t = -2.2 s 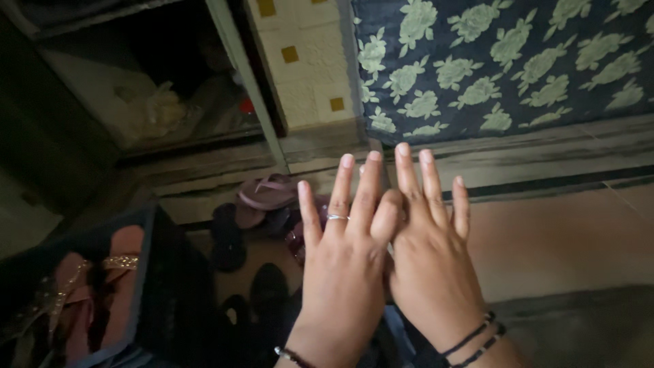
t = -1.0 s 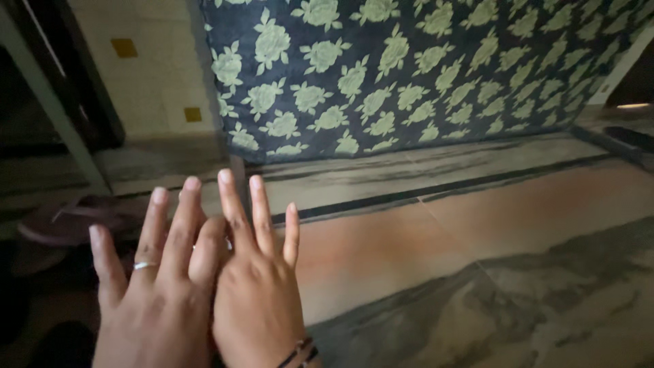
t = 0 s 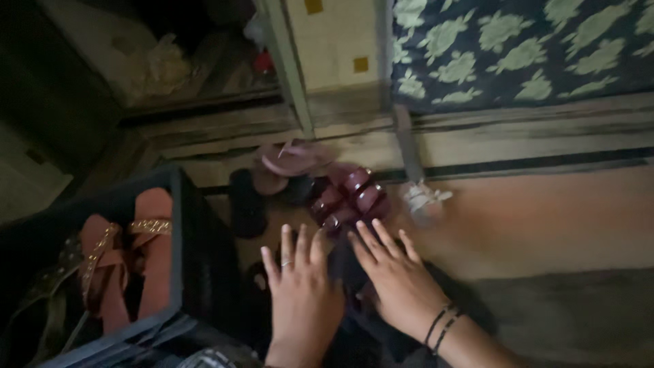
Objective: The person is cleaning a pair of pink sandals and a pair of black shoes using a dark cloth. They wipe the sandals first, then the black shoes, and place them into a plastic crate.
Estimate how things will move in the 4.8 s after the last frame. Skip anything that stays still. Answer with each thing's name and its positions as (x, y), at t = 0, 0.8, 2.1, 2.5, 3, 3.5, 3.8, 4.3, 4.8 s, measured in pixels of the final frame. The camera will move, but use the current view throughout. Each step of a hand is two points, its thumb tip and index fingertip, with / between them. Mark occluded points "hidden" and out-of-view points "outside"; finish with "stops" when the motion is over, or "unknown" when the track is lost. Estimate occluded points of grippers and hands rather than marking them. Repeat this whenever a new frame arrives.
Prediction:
dark cloth: (358, 276) (384, 273) (495, 210) (405, 240) (378, 297) (395, 312) (469, 284) (477, 289) (478, 286)
black flip-flop: hidden hidden hidden hidden (373, 310) (403, 326) (415, 322) (424, 313) (420, 313)
left hand: (337, 280)/(315, 222) (369, 264)/(369, 237) (462, 238)/(438, 161) (390, 271)/(366, 221) (383, 328)/(362, 269) (391, 335)/(388, 304) (400, 338)/(395, 321) (422, 354)/(411, 347) (413, 350)/(401, 344)
right hand: (369, 292)/(351, 231) (378, 261)/(371, 238) (515, 212)/(518, 171) (421, 256)/(419, 228) (387, 326)/(388, 296) (413, 327)/(391, 292) (432, 337)/(414, 310) (430, 331)/(429, 328) (424, 302)/(414, 281)

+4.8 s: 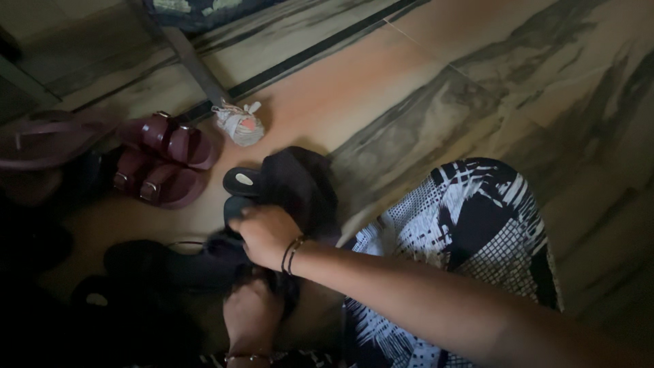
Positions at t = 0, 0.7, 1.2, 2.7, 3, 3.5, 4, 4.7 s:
dark cloth: (286, 199) (279, 200) (279, 212) (306, 197) (305, 197) (302, 200) (300, 194) (298, 197)
black flip-flop: (174, 266) (174, 266) (179, 280) (239, 252) (239, 255) (243, 253) (246, 257) (246, 261)
black flip-flop: (257, 254) (262, 263) (284, 196) stops
left hand: (271, 286)/(260, 289) (274, 282)/(225, 258) (185, 267)/(170, 247) (226, 276)/(222, 265) (229, 276)/(224, 264) (255, 281)/(230, 265) (272, 276)/(223, 243) (274, 285)/(242, 256)
right hand: (251, 243)/(235, 231) (252, 246)/(238, 229) (251, 270)/(240, 259) (259, 265)/(256, 263) (259, 270)/(257, 267) (256, 267)/(255, 263) (249, 248)/(240, 235) (245, 248)/(218, 242)

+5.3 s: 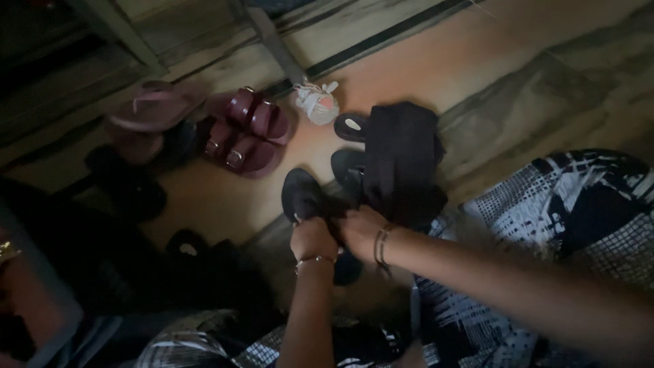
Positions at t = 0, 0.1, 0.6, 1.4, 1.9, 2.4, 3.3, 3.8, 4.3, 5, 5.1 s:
black flip-flop: (317, 220) (317, 222) (311, 215) (305, 207) (302, 209) (301, 207) (310, 211) (308, 212) (312, 213) (310, 217) (310, 219)
left hand: (335, 245)/(320, 234) (323, 235)/(318, 231) (318, 228)/(313, 229) (311, 233)/(321, 199) (310, 223)/(298, 195) (305, 223)/(305, 206) (347, 260)/(312, 216) (336, 236)/(325, 228) (347, 268)/(321, 218) (351, 273)/(328, 231) (351, 275)/(328, 233)
right hand: (349, 247)/(344, 239) (362, 256)/(351, 248) (357, 261)/(353, 256) (338, 260)/(339, 251) (344, 268)/(347, 265) (349, 252)/(349, 253) (338, 215)/(323, 195) (336, 218)/(324, 213) (340, 222)/(335, 214) (336, 218)/(318, 208) (335, 215)/(322, 210)

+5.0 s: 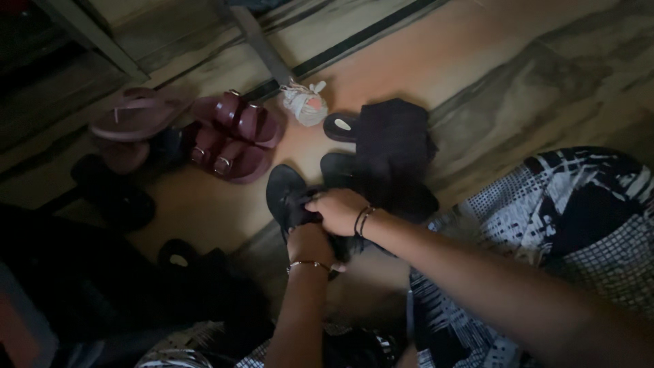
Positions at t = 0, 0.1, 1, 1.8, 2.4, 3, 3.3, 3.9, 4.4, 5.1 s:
dark cloth: (376, 176) (379, 175) (372, 178) (326, 182) (382, 148) (389, 150) (337, 153) (390, 136) (383, 160) (381, 167)
black flip-flop: (298, 217) (299, 219) (300, 217) (303, 209) (321, 210) (315, 213) (317, 215) (310, 210) (306, 224) (308, 231)
left hand: (341, 272)/(318, 229) (340, 274)/(318, 231) (341, 272)/(320, 236) (343, 262)/(313, 211) (359, 234)/(347, 229) (349, 201)/(310, 189) (357, 198)/(337, 189) (330, 206)/(325, 209) (329, 220)/(327, 215) (323, 227)/(316, 214)
right hand: (323, 217)/(306, 207) (323, 214)/(311, 209) (317, 213)/(299, 206) (339, 168)/(336, 166) (366, 187)/(364, 184) (353, 184)/(345, 179) (349, 146)/(340, 139) (355, 168)/(356, 163) (354, 214)/(353, 213) (358, 214)/(357, 211)

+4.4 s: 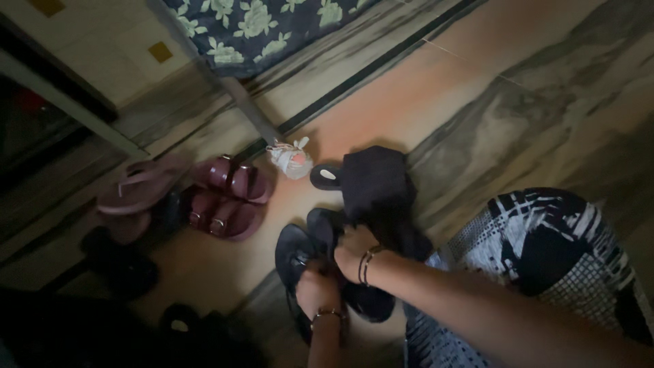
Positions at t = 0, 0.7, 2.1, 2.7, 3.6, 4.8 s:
dark cloth: (370, 204) (368, 211) (362, 215) (363, 201) (362, 219) (360, 224)
black flip-flop: (306, 276) (308, 283) (307, 285) (283, 287) (285, 307) (276, 305)
black flip-flop: (349, 266) (349, 266) (349, 266) (310, 290) (324, 307) (318, 299)
left hand: (327, 270)/(325, 265) (322, 277)/(315, 265) (322, 274)/(316, 275) (299, 276)/(294, 268) (305, 294)/(307, 288) (360, 311)/(298, 275)
right hand: (349, 262)/(349, 259) (353, 261)/(352, 258) (347, 272)/(340, 270) (355, 241)/(359, 235) (337, 283)/(326, 265) (336, 287)/(333, 278)

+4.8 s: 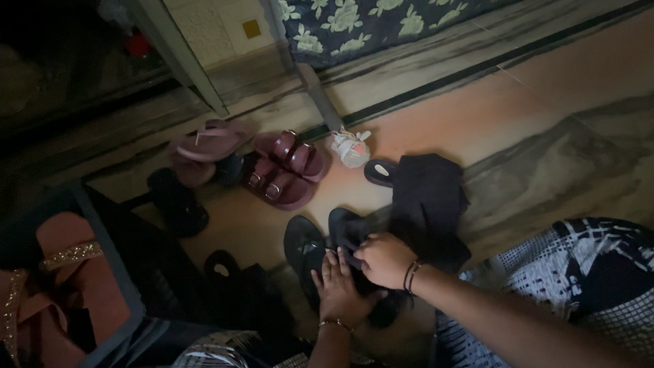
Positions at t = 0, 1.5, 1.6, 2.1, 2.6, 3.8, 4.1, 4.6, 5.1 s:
dark cloth: (404, 217) (386, 225) (392, 224) (376, 204) (405, 222) (439, 189) (439, 191) (429, 187) (428, 197)
black flip-flop: (315, 266) (315, 266) (315, 266) (315, 266) (315, 266) (355, 237) (356, 240) (349, 239) (344, 217)
black flip-flop: (363, 266) (357, 259) (357, 259) (357, 259) (357, 259) (357, 259) (395, 222) (386, 218) (381, 209)
black slide sandal with white label: (247, 296) (263, 290) (275, 287) (323, 264) (313, 275) (293, 281) stops
left hand: (387, 294)/(335, 249) (289, 268)/(281, 261) (299, 266)/(293, 262) (325, 265)/(323, 239) (316, 255)/(303, 244) (374, 233)/(348, 232) (373, 240)/(354, 236) (358, 225)/(353, 235) (354, 218)/(345, 228)
right hand: (369, 267)/(365, 260) (362, 280)/(346, 275) (367, 276)/(352, 274) (393, 207)/(377, 195) (403, 201)/(398, 197) (405, 204)/(407, 205) (404, 207)/(406, 206) (399, 210)/(402, 208) (366, 227)/(360, 223)

